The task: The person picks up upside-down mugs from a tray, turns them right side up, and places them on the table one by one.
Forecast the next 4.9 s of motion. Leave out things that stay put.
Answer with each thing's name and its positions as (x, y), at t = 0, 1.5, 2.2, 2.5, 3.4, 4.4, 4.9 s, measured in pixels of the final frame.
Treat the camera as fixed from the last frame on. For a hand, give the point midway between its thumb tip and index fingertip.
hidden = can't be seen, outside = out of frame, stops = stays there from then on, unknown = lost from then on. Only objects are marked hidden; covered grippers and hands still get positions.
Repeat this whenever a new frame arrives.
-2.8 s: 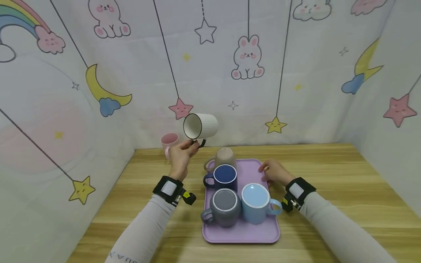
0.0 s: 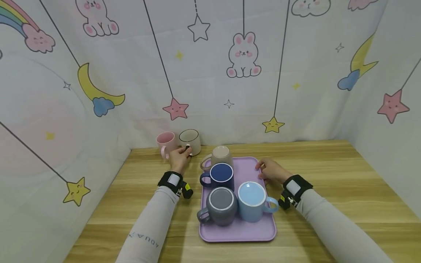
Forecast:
left hand: (187, 148) (200, 171) stops
right hand: (253, 172) (253, 173) (253, 174) (253, 172) (261, 188) (263, 194) (261, 185)

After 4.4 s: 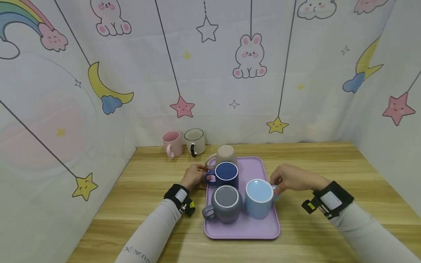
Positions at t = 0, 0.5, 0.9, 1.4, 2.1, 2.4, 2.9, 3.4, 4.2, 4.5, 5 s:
light blue mug: (259, 198) (259, 193) (259, 177) (251, 162) (239, 152) (234, 147) (227, 142) (224, 137) (221, 130) (218, 129) (216, 129)
left hand: (206, 172) (205, 172) (205, 172) (205, 173) (206, 173) (205, 173) (203, 174) (202, 174) (206, 151) (216, 148) (216, 145)
right hand: (267, 193) (266, 184) (267, 170) (261, 157) (249, 151) (245, 149) (237, 146) (234, 143) (230, 138) (227, 137) (224, 139)

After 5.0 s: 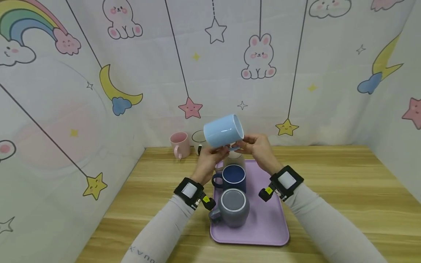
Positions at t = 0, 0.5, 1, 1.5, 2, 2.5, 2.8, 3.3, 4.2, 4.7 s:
light blue mug: (224, 131) (228, 131) (229, 130) (225, 127) (222, 125) (220, 126) (220, 129) (224, 135) (224, 140) (224, 141)
left hand: (223, 147) (223, 146) (219, 144) (215, 140) (212, 139) (212, 139) (214, 142) (217, 145) (218, 149) (215, 150)
right hand: (231, 140) (233, 145) (248, 153) (266, 166) (267, 174) stops

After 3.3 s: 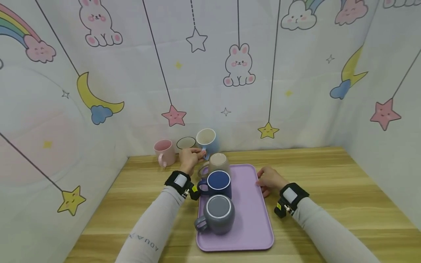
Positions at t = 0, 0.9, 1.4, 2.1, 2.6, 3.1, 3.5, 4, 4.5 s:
beige mug: (218, 163) (218, 163) (218, 163) (218, 163) (218, 163) (219, 162) (219, 161) (224, 153) (228, 146)
left hand: (202, 151) (203, 154) (201, 156) (202, 158) (206, 164) (205, 164) (205, 162) (208, 153) (211, 148)

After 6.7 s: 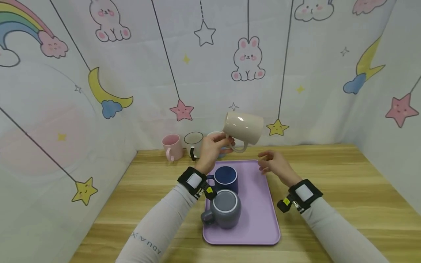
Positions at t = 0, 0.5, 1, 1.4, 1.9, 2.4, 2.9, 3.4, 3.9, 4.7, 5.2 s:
beige mug: (243, 128) (245, 128) (245, 127) (239, 127) (241, 128) (246, 128) (246, 131) (248, 135) (242, 140) stops
left hand: (228, 137) (230, 137) (233, 142) (232, 146) (217, 148) (204, 172) stops
right hand: (253, 160) (240, 149) (244, 142) (244, 143) (247, 144) (250, 145) (248, 146) (246, 147) (240, 150) (240, 149) (252, 156)

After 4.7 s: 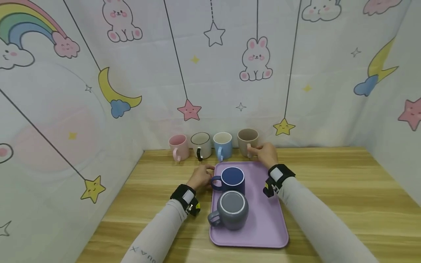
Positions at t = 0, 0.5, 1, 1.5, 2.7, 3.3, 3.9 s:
navy blue mug: (233, 181) (233, 181) (233, 181) (233, 181) (232, 180) (233, 180) (239, 164)
left hand: (210, 174) (209, 173) (210, 173) (215, 166) (218, 180) (218, 177) (221, 161)
right hand: (247, 150) (259, 157) (262, 163) (265, 171) (266, 180) stops

